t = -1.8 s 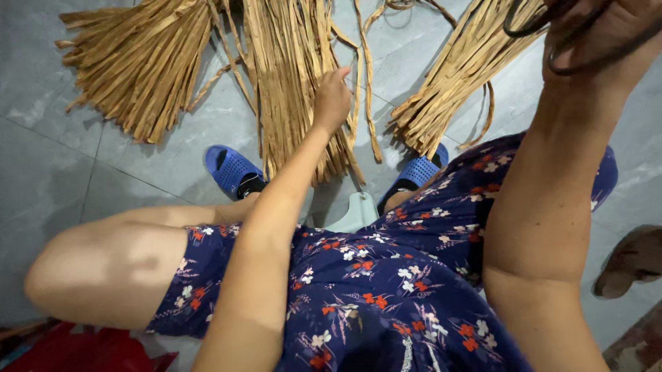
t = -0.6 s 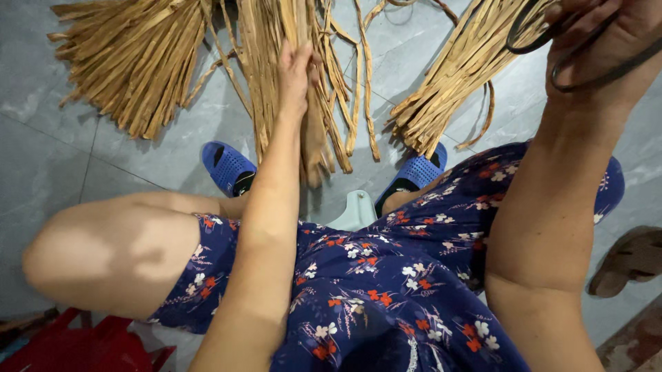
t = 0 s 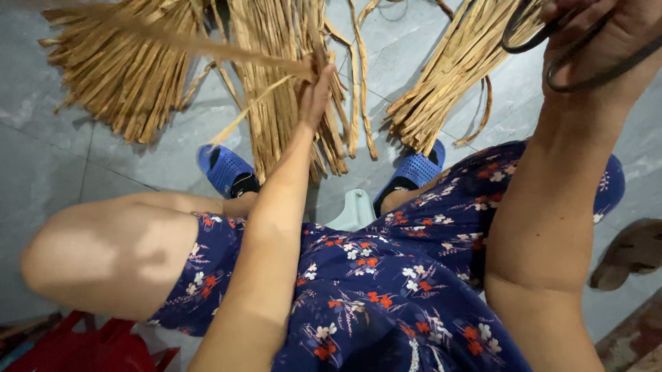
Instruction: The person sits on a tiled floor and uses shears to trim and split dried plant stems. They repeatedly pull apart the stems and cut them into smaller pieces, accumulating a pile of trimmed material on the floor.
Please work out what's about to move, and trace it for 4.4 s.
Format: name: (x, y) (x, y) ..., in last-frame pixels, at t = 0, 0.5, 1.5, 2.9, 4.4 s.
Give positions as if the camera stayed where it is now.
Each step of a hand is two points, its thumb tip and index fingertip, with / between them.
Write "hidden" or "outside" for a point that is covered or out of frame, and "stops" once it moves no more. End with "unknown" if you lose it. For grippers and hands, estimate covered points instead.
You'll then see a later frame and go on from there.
black-handled metal shears: (579, 35) (576, 38) (573, 17) (381, 49) (380, 31)
bunch of dried plant stems: (310, 70) (349, 75) outside (212, 16) (226, 28)
left hand: (339, 53)/(336, 50) (368, 60)/(346, 49) outside outside (220, 2)/outside
right hand: outside/(594, 33) outside/(585, 19) outside (350, 57)/(369, 23) (353, 56)/(366, 25)

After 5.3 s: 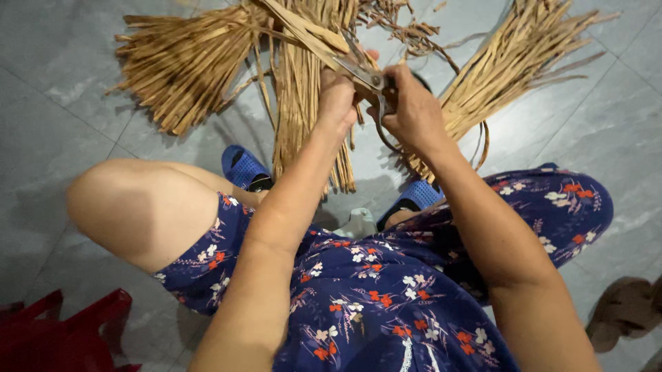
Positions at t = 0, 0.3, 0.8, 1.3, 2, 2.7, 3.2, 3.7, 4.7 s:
black-handled metal shears: (374, 83) (368, 103) (334, 131) (394, 61) (410, 38) (419, 35) (419, 32) (421, 32) (437, 26)
bunch of dried plant stems: (313, 36) (310, 32) (253, 11) (277, 60) (291, 65) (257, 57) (260, 61) stops
left hand: (360, 49)/(369, 51) outside/(326, 6) outside (293, 1)/(308, 1) (323, 33)/(326, 26) (288, 17)/(291, 13) (300, 27)/(301, 22) (301, 31)/(303, 29) (299, 36)/(299, 27)
right hand: (376, 107)/(388, 74) (364, 124)/(374, 99) (326, 163)/(335, 130) (373, 88)/(385, 64) (382, 67)/(400, 36) (400, 61)/(430, 27) (409, 60)/(429, 26) (406, 60)/(433, 28) (415, 37)/(420, 40)

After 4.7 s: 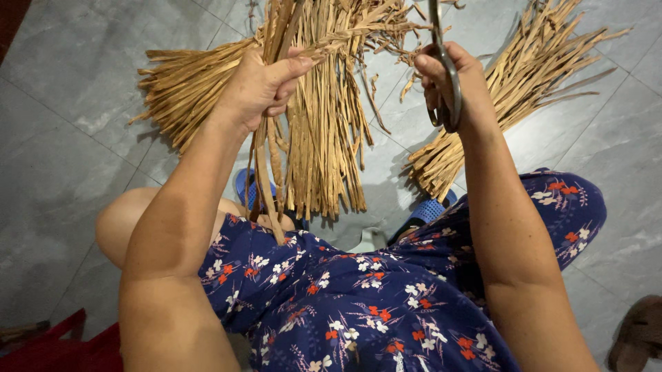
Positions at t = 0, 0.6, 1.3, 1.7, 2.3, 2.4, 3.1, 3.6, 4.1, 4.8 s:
black-handled metal shears: (439, 46) (436, 44) (393, 65) (404, 55) (403, 65) (406, 63) (420, 61) (403, 73) (396, 74) (417, 65)
bunch of dried plant stems: (271, 88) (266, 85) (272, 85) (295, 88) (304, 87) (305, 89) (305, 90) (295, 90) stops
left hand: (306, 62)/(307, 53) (295, 56)/(298, 57) (302, 51)/(299, 60) (328, 57)/(328, 69) (325, 49)/(329, 59) (332, 56)/(328, 58) (341, 52)/(343, 72) (315, 42)/(331, 67) (321, 50)/(325, 73) (313, 45)/(316, 85)
right hand: (418, 58)/(423, 59) (417, 55)/(421, 60) (380, 84)/(382, 84) (386, 77)/(394, 77) (376, 92)/(392, 65) (382, 87)/(397, 62) (391, 82)/(403, 68) (381, 97)/(395, 74) (377, 100)/(392, 82) (391, 83)/(403, 68)

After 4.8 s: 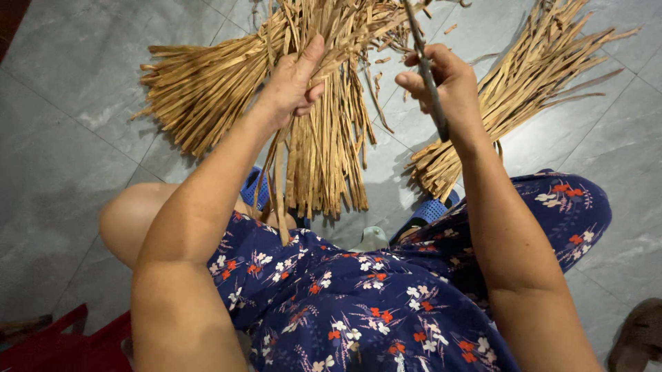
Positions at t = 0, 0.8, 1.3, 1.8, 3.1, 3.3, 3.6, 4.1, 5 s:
black-handled metal shears: (423, 60) (450, 55) (488, 35) (435, 47) (428, 65) (473, 71) (530, 90) outside outside
bunch of dried plant stems: (297, 88) (296, 89) (292, 93) (296, 98) (421, 84) (444, 81) (485, 98) (591, 122) (518, 120)
left hand: (318, 39)/(320, 80) (322, 47)/(319, 85) (321, 62)/(317, 80) (325, 71)/(323, 81) unknown
right hand: (397, 78)/(408, 63) (419, 62)/(438, 49) (453, 42)/(471, 28) (414, 70)/(420, 49) (387, 95)/(430, 24) (427, 83)/(464, 29) (489, 72)/(502, 60) outside outside

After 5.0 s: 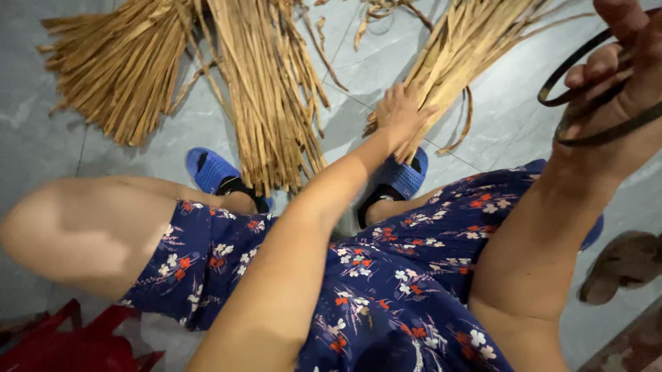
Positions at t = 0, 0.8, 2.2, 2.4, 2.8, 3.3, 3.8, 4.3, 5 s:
black-handled metal shears: (605, 83) (533, 28) (409, 29) (363, 41) (352, 32) (302, 50) (312, 143) (352, 57) (391, 1)
bunch of dried plant stems: hidden (220, 59) (184, 32) (175, 26) (201, 23) (226, 2) (192, 30) (170, 26) (191, 47)
left hand: (439, 106)/(418, 78) (243, 64)/(218, 55) unknown
right hand: (654, 48)/(629, 35) outside (377, 21)/outside (336, 47)/(341, 25) (338, 33)/(330, 21) (285, 89)/(300, 53) (299, 164)/(302, 143) (328, 74)/(337, 55) (362, 23)/outside

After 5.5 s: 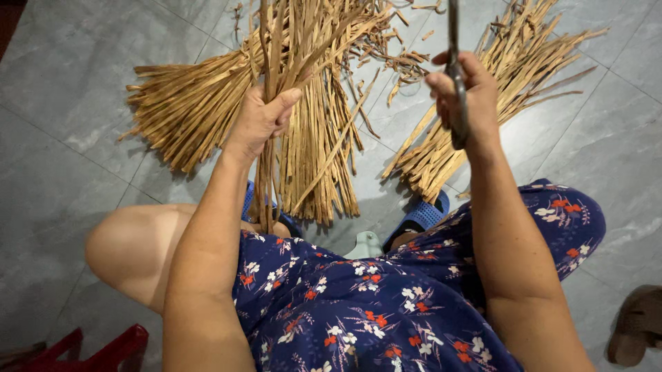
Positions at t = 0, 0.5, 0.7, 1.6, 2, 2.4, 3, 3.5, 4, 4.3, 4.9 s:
black-handled metal shears: (454, 64) (489, 49) (480, 49) (448, 60) (468, 50) (503, 46) (436, 65) (436, 68) (424, 76) (420, 75) (464, 53)
bunch of dried plant stems: (273, 101) (273, 103) (263, 106) (271, 114) (282, 119) (273, 109) (286, 115) (290, 118) (292, 116) (300, 123) (292, 125)
left hand: (297, 93)/(301, 92) (295, 105)/(299, 100) (287, 104)/(288, 102) (296, 118)/(296, 118) (304, 129)/(301, 133) (296, 110)/(298, 110) (309, 122)/(309, 124) (311, 125)/(312, 122) (309, 121)/(307, 117) (319, 125)/(317, 123) (310, 132)/(310, 127)
right hand: (426, 74)/(435, 63) (464, 50)/(469, 39) (456, 57)/(461, 50) (421, 74)/(429, 64) (443, 58)/(447, 50) (476, 39)/(484, 35) (414, 81)/(419, 63) (410, 86)/(420, 72) (399, 99)/(409, 72) (392, 99)/(404, 71) (440, 55)/(446, 49)

